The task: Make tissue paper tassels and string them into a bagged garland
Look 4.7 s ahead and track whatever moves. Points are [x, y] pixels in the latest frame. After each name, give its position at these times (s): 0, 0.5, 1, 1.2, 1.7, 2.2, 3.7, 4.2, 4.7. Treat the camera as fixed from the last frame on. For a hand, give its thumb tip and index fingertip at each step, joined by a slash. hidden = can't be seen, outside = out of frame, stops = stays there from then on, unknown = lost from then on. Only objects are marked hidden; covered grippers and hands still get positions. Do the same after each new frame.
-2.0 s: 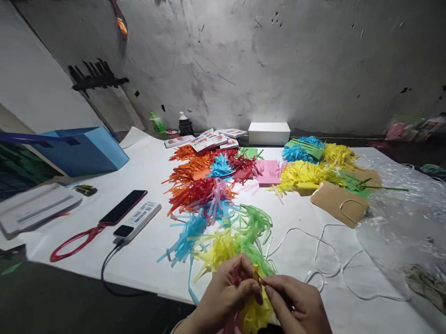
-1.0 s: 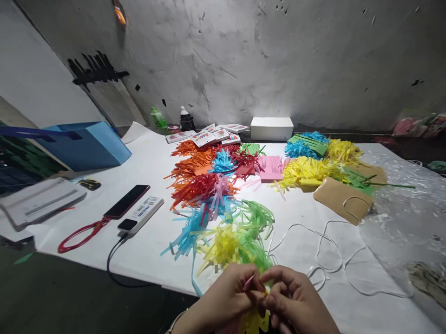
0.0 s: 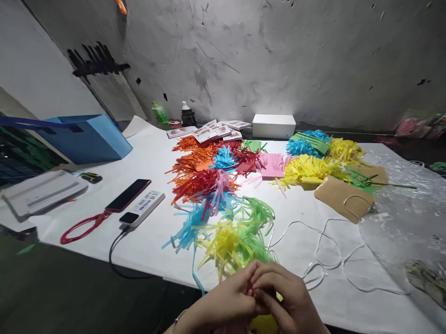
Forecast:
yellow tissue tassel: [265, 323] [266, 311] [266, 311] [266, 311] [266, 311] [266, 311] hidden [312, 219] [296, 213]
pink tissue tassel: [237, 317] [238, 308] [240, 307] [238, 310] [238, 314] [255, 266] hidden [332, 208] [325, 221]
blue tissue tassel: [189, 229] [189, 229] [189, 229] [189, 229] [189, 229] [189, 229] [189, 229] [195, 219] [210, 215]
white string with needle: [325, 252] [325, 252] [326, 252] [326, 252] [325, 252] [323, 251] hidden [335, 245] [332, 258]
left hand: [273, 310]/[266, 290] [254, 258]/[251, 270] [257, 261]/[252, 272] [259, 264]/[252, 274] [259, 271]/[253, 281] [250, 273]/[253, 274] [237, 252]/[244, 244] [206, 219]/[209, 213] [205, 215]/[212, 216]
right hand: [262, 288]/[256, 297] [269, 273]/[263, 278] [268, 276]/[264, 289] [268, 277]/[264, 291] [266, 285]/[261, 298] [271, 289]/[264, 297] unknown

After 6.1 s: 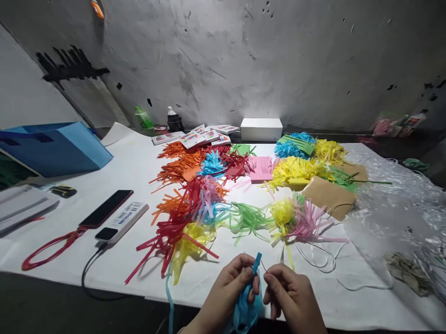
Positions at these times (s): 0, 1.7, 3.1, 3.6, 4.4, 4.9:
blue tissue tassel: [246, 306] [191, 280] [243, 305] [249, 321] [225, 329] [243, 327]
red tissue tassel: [167, 237] [193, 231] [247, 264] [250, 275] [253, 311] [262, 300]
left hand: [253, 266]/[255, 268] [205, 248]/[203, 247] [265, 269]/[262, 273] [262, 273]/[257, 276] [259, 279]/[260, 289] [261, 278]/[256, 281]

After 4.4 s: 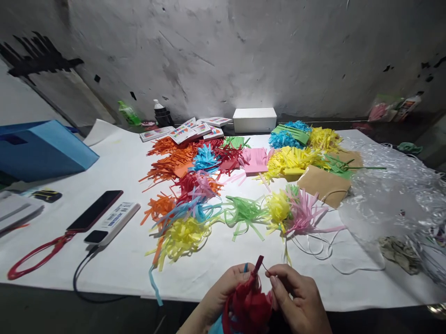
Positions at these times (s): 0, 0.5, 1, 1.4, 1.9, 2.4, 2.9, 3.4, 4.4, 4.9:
blue tissue tassel: [219, 325] [237, 321] [245, 278] [243, 283] [238, 293] [235, 292] [239, 294] [236, 287] [234, 294] [242, 305]
red tissue tassel: [247, 304] [257, 293] [258, 282] [258, 281] [252, 272] [251, 274] [253, 275] [252, 273] [234, 260] [229, 253]
left hand: [253, 273]/[255, 282] [255, 272]/[250, 274] [252, 278]/[256, 276] [252, 281]/[257, 269] [250, 292]/[254, 278] [248, 292]/[250, 275] [248, 290]/[253, 273] [244, 289]/[252, 283] [244, 287]/[250, 282] [250, 294]/[256, 292]
right hand: [272, 277]/[264, 282] [268, 276]/[261, 284] [268, 275]/[262, 280] [268, 285]/[259, 281] [264, 287]/[257, 290] [267, 294]/[260, 297] [269, 290]/[261, 288] [271, 292]/[262, 285] [267, 293]/[259, 289] [263, 277]/[258, 268]

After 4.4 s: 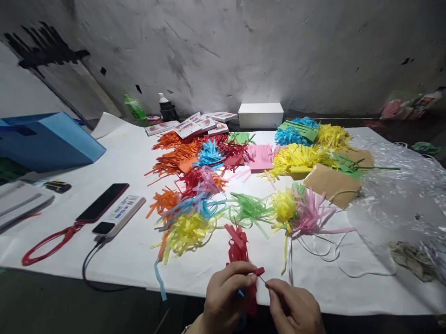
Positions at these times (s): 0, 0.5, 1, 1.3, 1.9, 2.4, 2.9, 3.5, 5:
blue tissue tassel: [240, 293] [249, 304] [251, 305] [254, 300] [257, 293] [243, 281] [240, 279] [247, 285] [237, 313]
red tissue tassel: [240, 258] [235, 251] [238, 257] [239, 254] [242, 248] [241, 247] [240, 245] [237, 245] [282, 214]
left hand: [250, 286]/[256, 282] [256, 294]/[262, 292] [257, 292]/[265, 291] [259, 285]/[267, 284] [257, 281]/[272, 283] [255, 276]/[262, 276] [253, 275]/[260, 274] [251, 280]/[265, 278] [246, 258]/[250, 261]
right hand: [273, 293]/[265, 288] [270, 277]/[263, 267] [266, 272]/[262, 278] [271, 261]/[272, 271] [267, 266]/[263, 273] [265, 268]/[264, 278] [266, 281]/[268, 298] [263, 268]/[263, 277] [261, 280]/[258, 294]

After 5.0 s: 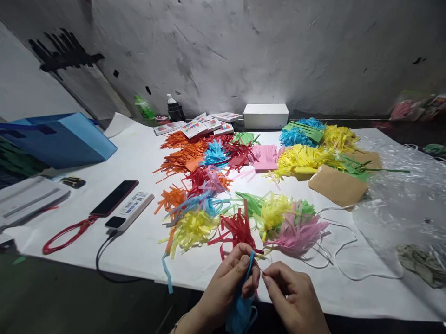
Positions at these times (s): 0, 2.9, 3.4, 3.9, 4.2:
blue tissue tassel: [242, 306] [274, 217] stops
orange tissue tassel: [173, 199] [128, 186] [228, 241] [258, 252] [254, 272]
white string with needle: [334, 249] hidden [312, 266] [330, 262] [337, 265]
left hand: [250, 254]/[254, 257] [132, 179]/[134, 180] [232, 234]/[235, 248] [240, 256]/[246, 243] [261, 262]/[264, 271]

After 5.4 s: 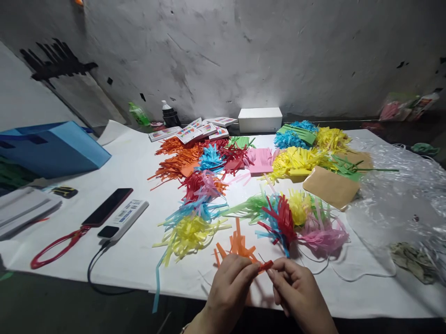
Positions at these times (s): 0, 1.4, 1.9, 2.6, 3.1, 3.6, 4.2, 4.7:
orange tissue tassel: [240, 260] [238, 294] stops
yellow tissue tassel: [190, 233] [179, 236] [196, 242] [214, 302] stops
light green tissue tassel: [254, 207] [254, 207] [254, 207] [241, 241] [253, 245] [256, 245] [252, 273] [252, 275]
white string with needle: [328, 265] hidden hidden [319, 271] [316, 268] [315, 267] [319, 266] [318, 266]
left hand: [254, 274]/[263, 265] [175, 234]/[182, 235] [239, 211]/[240, 197] [238, 253]/[247, 251] [236, 239]/[238, 236] [238, 249]/[245, 243] [246, 257]/[250, 262] [248, 260]/[253, 265]

